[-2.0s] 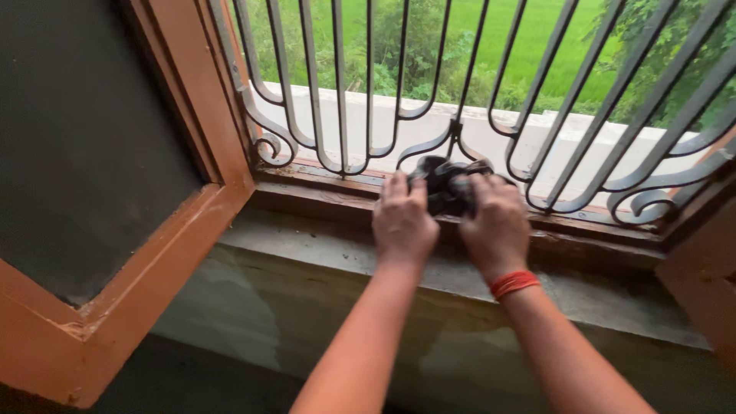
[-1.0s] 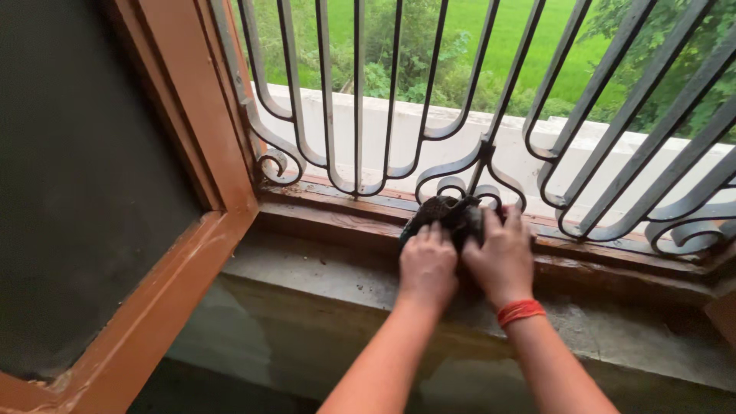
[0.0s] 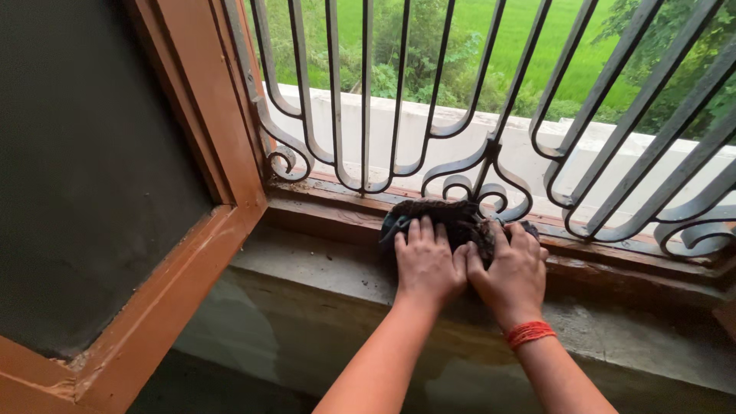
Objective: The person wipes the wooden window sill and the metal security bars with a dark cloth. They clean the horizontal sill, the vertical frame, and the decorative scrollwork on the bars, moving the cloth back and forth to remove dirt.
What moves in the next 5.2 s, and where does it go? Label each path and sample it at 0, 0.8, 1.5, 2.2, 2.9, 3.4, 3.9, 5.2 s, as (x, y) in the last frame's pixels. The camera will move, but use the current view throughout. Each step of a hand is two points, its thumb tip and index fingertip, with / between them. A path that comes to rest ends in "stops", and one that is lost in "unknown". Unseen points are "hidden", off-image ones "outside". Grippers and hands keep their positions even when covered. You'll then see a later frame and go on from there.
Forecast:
dark cloth: (455, 225) (374, 211) (564, 245) (569, 244) (513, 228) (474, 229) (461, 233) (469, 264)
left hand: (461, 248)/(435, 223) (394, 234)/(371, 214) (581, 290)/(560, 252) (576, 282)/(556, 248) (506, 256)/(483, 225) (458, 245)/(443, 217) (458, 259)/(433, 229) (470, 291)/(456, 270)
right hand: (470, 250)/(491, 224) (407, 242)/(409, 210) (617, 273)/(620, 241) (592, 251)/(620, 234) (550, 248)/(581, 209) (488, 268)/(509, 230) (484, 270)/(498, 233) (494, 308)/(497, 295)

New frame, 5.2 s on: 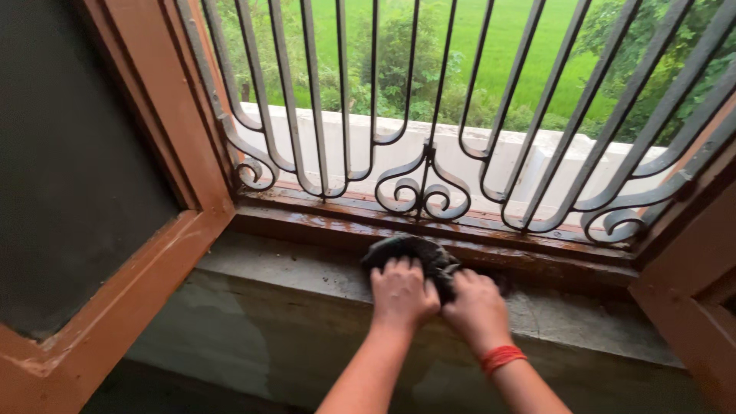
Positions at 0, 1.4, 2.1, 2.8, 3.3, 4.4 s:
dark cloth: (425, 259) (450, 263) (368, 268) (490, 248) (507, 244) (489, 231)
left hand: (426, 283)/(414, 264) (394, 290)/(395, 284) (329, 268)/(334, 261) (453, 255)/(457, 250) (483, 264)/(482, 247) (447, 242)/(444, 236)
right hand: (449, 298)/(453, 286) (483, 261)/(484, 250) (393, 285)/(386, 258) (507, 265)/(514, 241) (514, 273)/(526, 241) (515, 251)/(515, 234)

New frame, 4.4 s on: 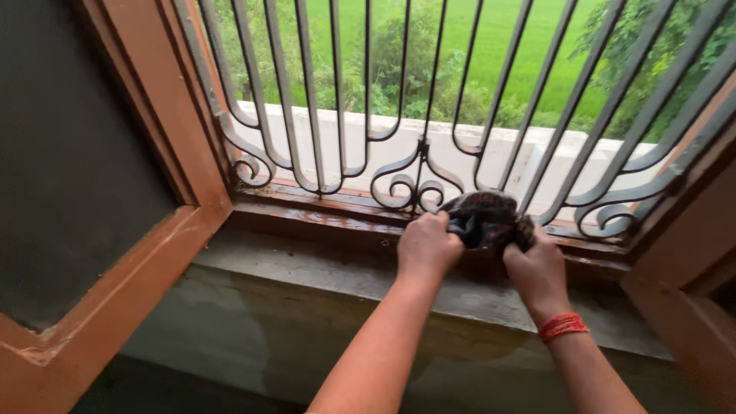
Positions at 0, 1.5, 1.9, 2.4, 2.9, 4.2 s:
dark cloth: (486, 222) outside (728, 49) outside outside (676, 133)
left hand: (445, 233)/(443, 227) (690, 96)/(687, 63) (692, 129)/(675, 123) outside/(731, 48) outside (629, 194)/(629, 167)
right hand: (512, 242)/(513, 225) outside outside outside outside outside

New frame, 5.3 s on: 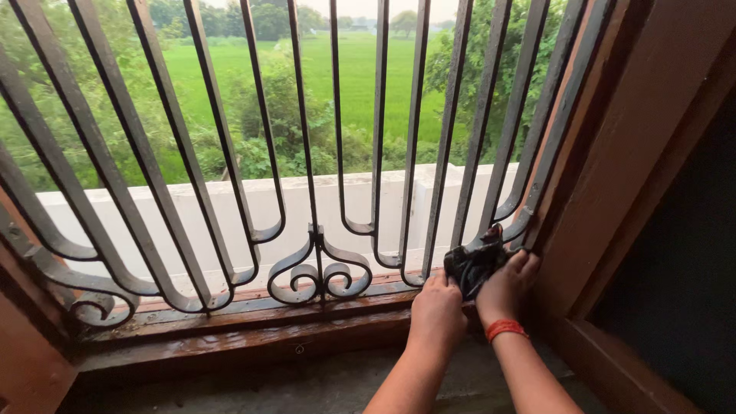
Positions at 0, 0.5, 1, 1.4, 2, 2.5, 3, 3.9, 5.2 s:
dark cloth: (474, 263) (464, 286) (432, 289) (427, 288) (360, 300) (313, 311) (385, 314) (255, 317) (220, 99)
left hand: (452, 306)/(451, 286) (448, 326)/(444, 309) (417, 319)/(408, 306) (411, 316)/(406, 307) (335, 326)/(334, 316) (291, 327)/(291, 326) (355, 345)/(352, 331) (234, 337)/(231, 332) (228, 116)/(186, 105)
right hand: (504, 266)/(516, 253) (480, 295)/(489, 279) (448, 303)/(452, 283) (439, 308)/(443, 293) (380, 318)/(383, 290) (316, 353)/(309, 319) (408, 332)/(416, 299) (288, 341)/(278, 314) (268, 126)/(270, 118)

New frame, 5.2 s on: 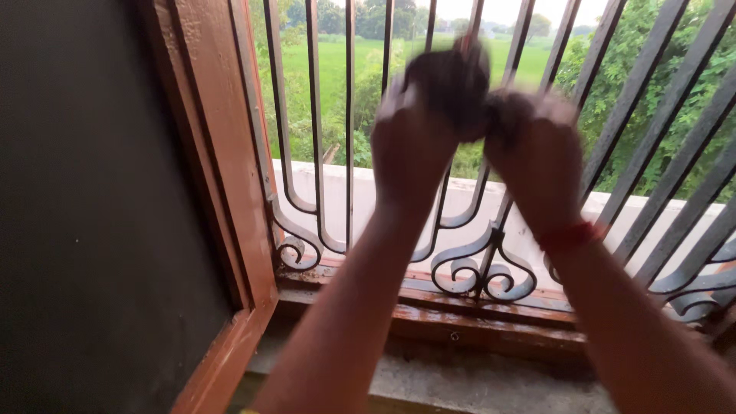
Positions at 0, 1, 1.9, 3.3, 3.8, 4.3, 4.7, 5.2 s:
dark cloth: (458, 86) outside (479, 16) (443, 113) (427, 187) (470, 132) (516, 12) (501, 84)
left hand: (464, 101)/(430, 89) outside (471, 5)/outside (443, 139)/(434, 146) (423, 210)/(418, 212) (471, 139)/(452, 129) (514, 37)/(492, 55) (470, 113)/(472, 116)
right hand: (492, 115)/(495, 108) outside (471, 69)/(490, 50) (439, 126)/(461, 105) (420, 204)/(449, 182) (482, 135)/(493, 120) (521, 18)/outside (508, 86)/(524, 83)

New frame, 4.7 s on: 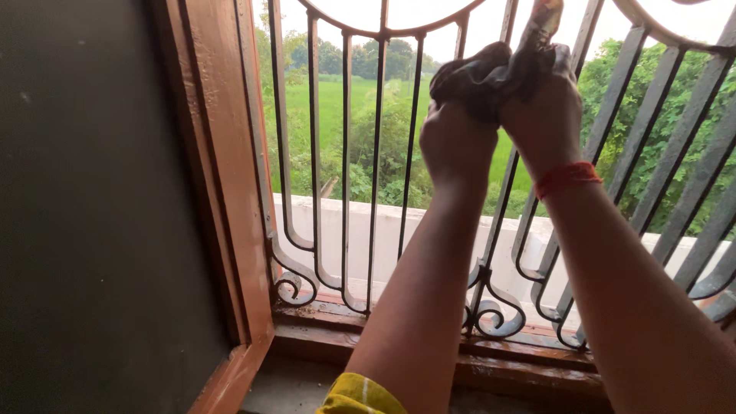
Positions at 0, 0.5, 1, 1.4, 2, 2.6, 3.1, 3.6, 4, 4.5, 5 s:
dark cloth: (491, 78) (482, 136) (473, 194) (454, 244) (531, 133) (533, 150) (574, 75) (553, 90) (554, 126) (533, 178) (515, 260)
left hand: (490, 99)/(472, 113) (455, 162)/(457, 164) (437, 234)/(440, 227) (432, 253)/(429, 263) (543, 145)/(507, 125) (511, 169)/(503, 155) (554, 91)/(533, 100) (542, 99)/(528, 106) (510, 175)/(508, 172) (496, 216)/(501, 210) (513, 268)/(500, 263)
right hand: (496, 83)/(521, 66) (488, 138)/(503, 135) (482, 186)/(497, 189) (460, 256)/(468, 259) (538, 151)/(549, 148) (528, 173)/(534, 170) (589, 79)/(610, 72) (552, 94)/(592, 85) (568, 114)/(579, 118) (546, 175)/(556, 173) (524, 280)/(530, 283)

